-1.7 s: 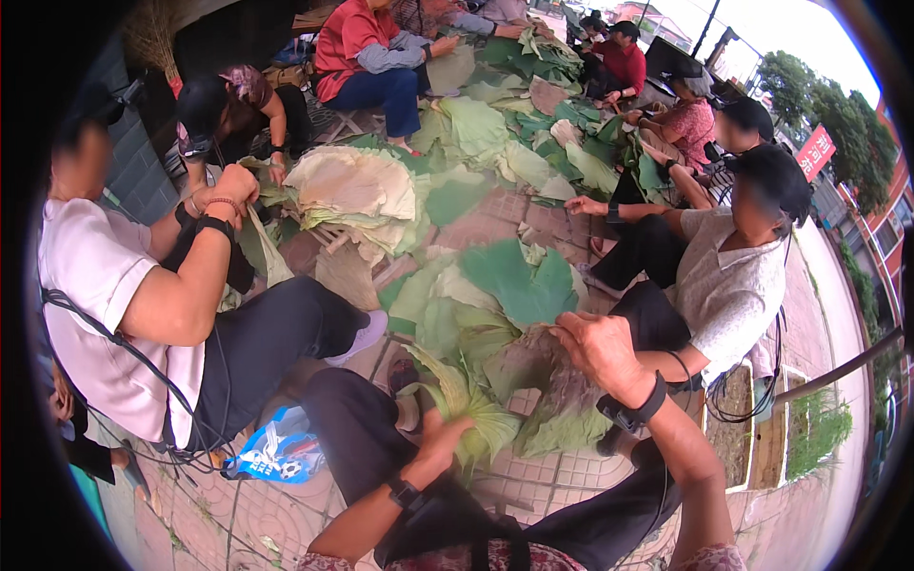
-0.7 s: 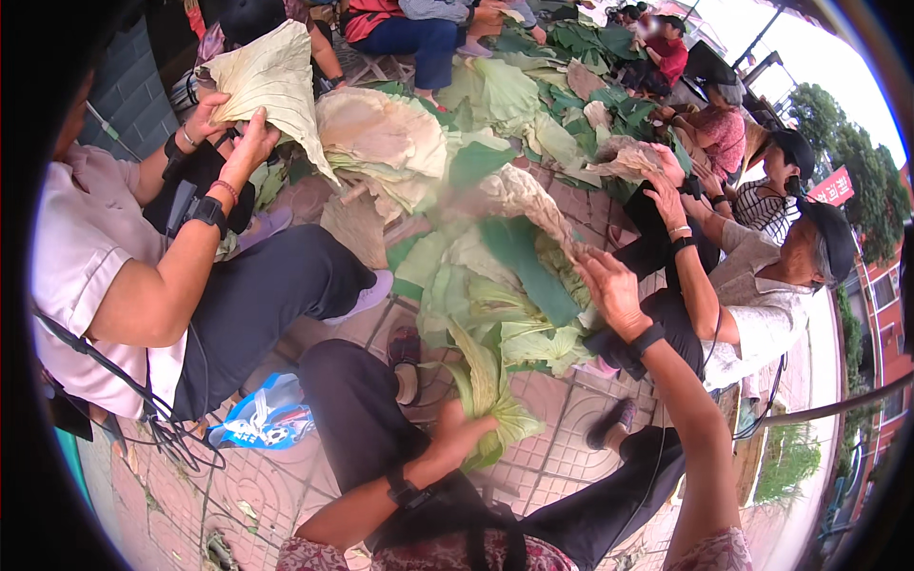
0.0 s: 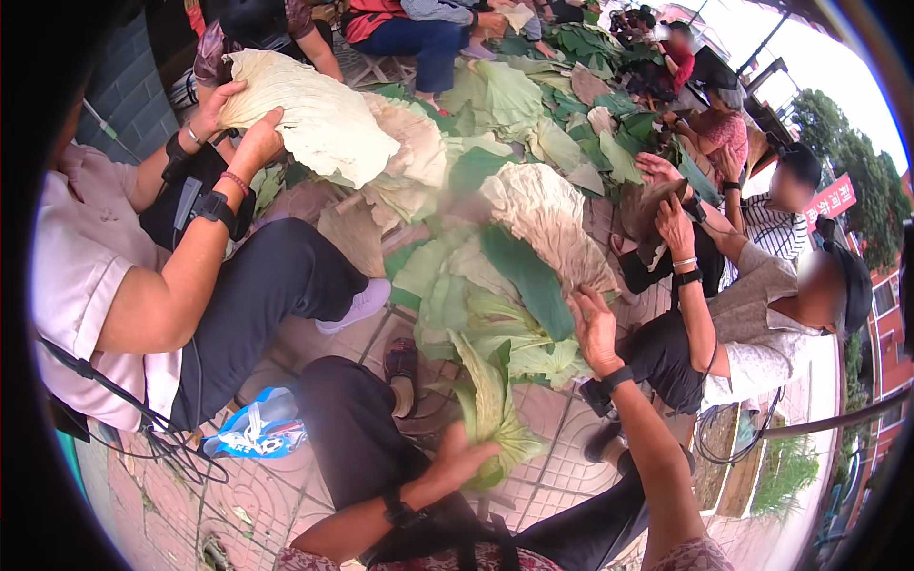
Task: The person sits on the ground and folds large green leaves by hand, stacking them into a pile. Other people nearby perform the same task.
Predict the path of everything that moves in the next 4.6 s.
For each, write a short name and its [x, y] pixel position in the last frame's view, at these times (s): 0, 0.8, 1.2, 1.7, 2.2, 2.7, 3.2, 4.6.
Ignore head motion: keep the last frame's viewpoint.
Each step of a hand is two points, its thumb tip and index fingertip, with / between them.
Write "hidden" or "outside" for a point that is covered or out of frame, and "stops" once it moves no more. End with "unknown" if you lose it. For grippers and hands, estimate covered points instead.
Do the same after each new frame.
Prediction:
dried brown lotus leaf: [547, 226] [535, 270] stops
bunch of folded green lotus leaves: [493, 414] [484, 412] [497, 413] [502, 413] [472, 417] [484, 421] [491, 412] [470, 413]
green lotus leaf: hidden hidden hidden [540, 433] [547, 394] [585, 227] [558, 280] [562, 309]
left hand: [496, 447]/[499, 432] [493, 438]/[493, 421] [510, 438]/[515, 422] [498, 447]/[508, 424] [475, 441]/[478, 424] [483, 447]/[487, 428] [485, 448]/[488, 432] [476, 418]/[470, 402]
right hand: [573, 304]/[577, 295] [531, 405]/[542, 384] [509, 452]/[526, 419] [547, 421]/[540, 419] [587, 353]/[583, 353] [591, 297]/[585, 274] [541, 339]/[548, 317] [551, 415]/[549, 403]

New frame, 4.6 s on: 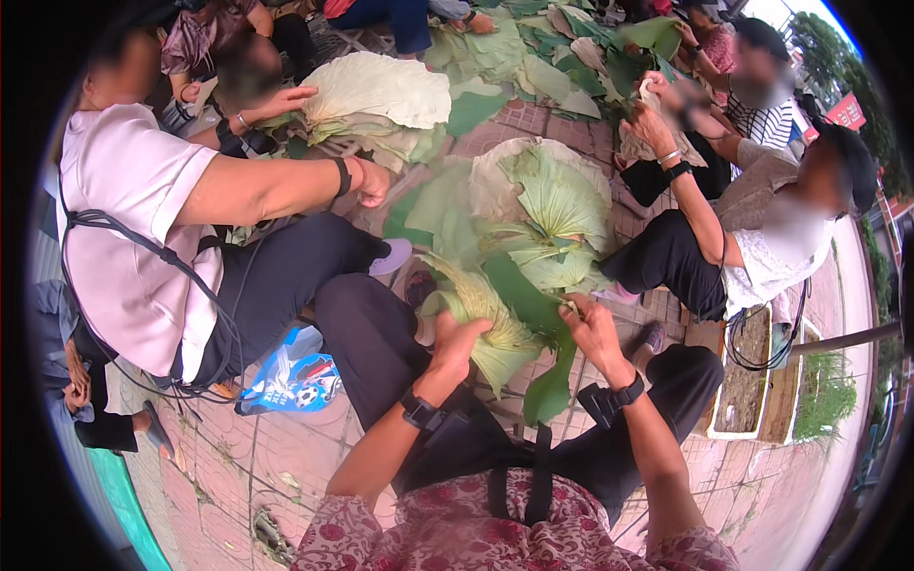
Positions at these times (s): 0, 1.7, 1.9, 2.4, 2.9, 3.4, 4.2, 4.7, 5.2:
bunch of folded green lotus leaves: [483, 317] [500, 306] [483, 304] [488, 329] [501, 336] [496, 309] [498, 324] [508, 322] [500, 320]
green lotus leaf: [540, 325] [548, 182] [529, 183] [529, 183] [529, 183] [529, 183] [529, 183] hidden hidden
green lotus leaf: hidden hidden hidden hidden [523, 283] [515, 231] [492, 107] [524, 172] [502, 201]
left hand: [489, 321]/[482, 307] [507, 344]/[507, 331] [497, 331]/[495, 322] [512, 323]/[510, 328] [504, 327]/[504, 318] [505, 334]/[503, 327] [523, 357]/[524, 349] [525, 362]/[525, 357] [514, 334]/[510, 336]
right hand: [565, 311]/[562, 301] [558, 256]/[561, 233] [519, 314]/[522, 294] [518, 352]/[523, 326] [567, 278]/[562, 284] [604, 241]/[590, 240] [576, 150]/[567, 135] [588, 175]/[577, 164] [558, 292]/[561, 269]

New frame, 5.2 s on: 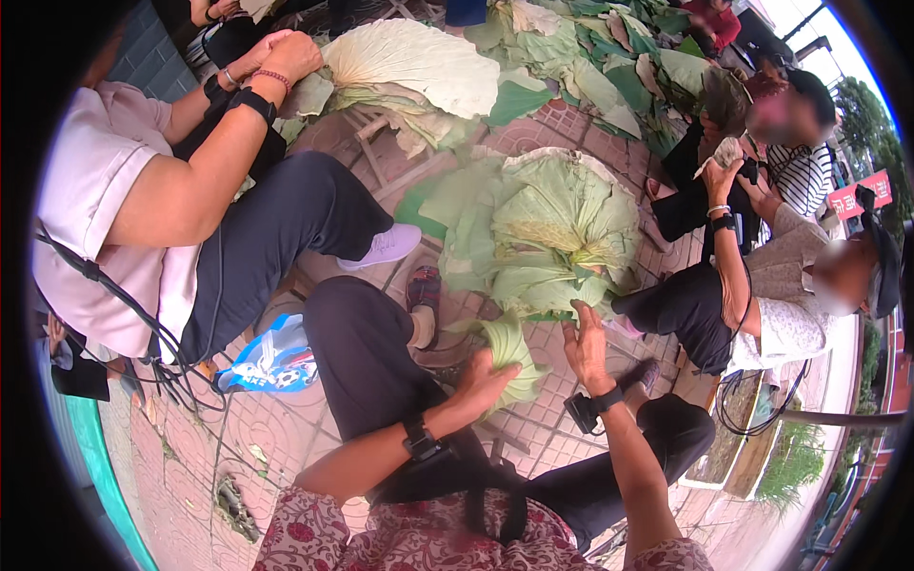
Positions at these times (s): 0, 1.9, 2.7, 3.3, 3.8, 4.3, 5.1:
bunch of folded green lotus leaves: [507, 357] [588, 206] [580, 205] [534, 198] stops
left hand: [516, 367]/[511, 366] [515, 364]/[508, 344] [519, 378]/[520, 367] [518, 376]/[520, 372] [591, 264]/[599, 259] [581, 361]/[583, 361] [552, 279]/[555, 279]
right hand: [568, 325]/[575, 302] [607, 223]/[603, 199] [577, 272]/[580, 244] [547, 352]/[550, 344] [518, 367]/[516, 368] [490, 416]/[487, 415] [490, 390]/[484, 379]

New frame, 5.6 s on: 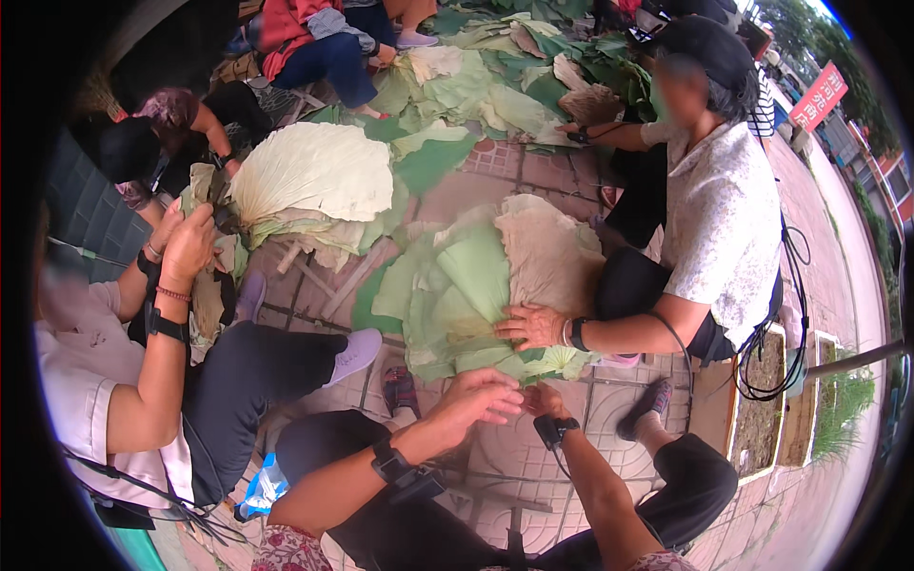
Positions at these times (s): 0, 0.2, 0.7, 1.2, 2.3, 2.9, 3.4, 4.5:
dried tan lotus leaf: [550, 260] [550, 260] [550, 260] [550, 260] [550, 260] [550, 260] [531, 282] hidden
left hand: [509, 388]/[515, 387] [509, 394]/[514, 396] [542, 395]/[546, 397] [546, 379]/[549, 378] [548, 377]/[552, 382] [520, 354]/[525, 349] [519, 346]/[523, 342] [527, 367]/[533, 364]
right hand: [538, 378]/[522, 385] [536, 368]/[517, 370] [537, 381]/[523, 386] [535, 387]/[523, 394] [522, 418]/[510, 423] [534, 260]/[541, 252] [516, 249]/[532, 236] [500, 434]/[502, 426]

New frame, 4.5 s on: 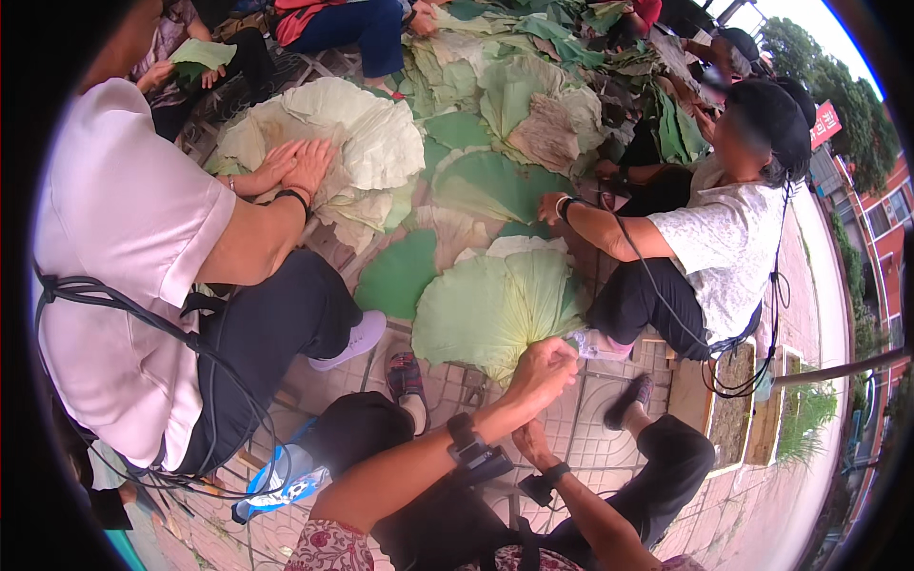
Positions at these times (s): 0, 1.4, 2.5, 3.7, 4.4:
large pale green lotus leaf: [503, 311] [484, 278] [477, 128] [477, 128] hidden
dark green lotus leaf: [500, 188] [500, 188] [500, 188] [516, 240] [504, 169]
left hand: [571, 362]/[574, 359] [569, 399]/[563, 397] [555, 420]/[549, 419] [558, 412]/[557, 400] [576, 413]/[574, 400]
right hand: [508, 422]/[509, 414] [549, 273]/[538, 271] [512, 300]/[538, 267] [436, 285]/[458, 244] [538, 90]/[554, 81]

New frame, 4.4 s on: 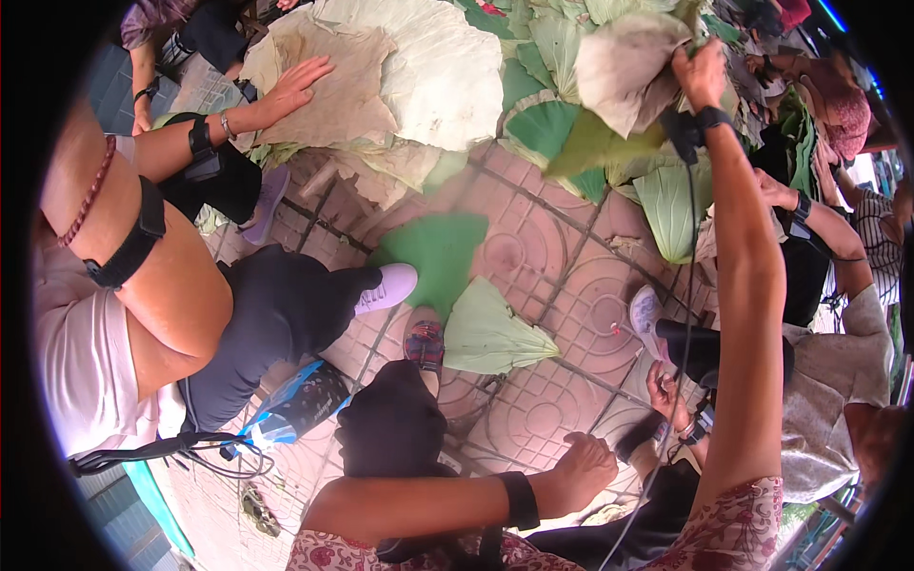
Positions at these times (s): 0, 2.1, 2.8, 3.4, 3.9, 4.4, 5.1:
pale green folded lotus leaf: [493, 334] [557, 427] [497, 487] [522, 503] [513, 503] [511, 508] [586, 349]
dark green lotus leaf: [607, 136] [660, 89] stops
left hand: [584, 476]/[588, 461] [511, 461]/[526, 453] [526, 511]/[533, 495] [531, 514]/[528, 502] [531, 507]/[521, 496] [514, 493]/[514, 480] [491, 468]/[496, 461]
right hand: [677, 45]/[701, 42] [543, 468]/[555, 458] [553, 525]/[567, 512] [552, 522]/[556, 513] [555, 519]/[557, 505] [561, 506]/[556, 501] [619, 358]/[616, 346]

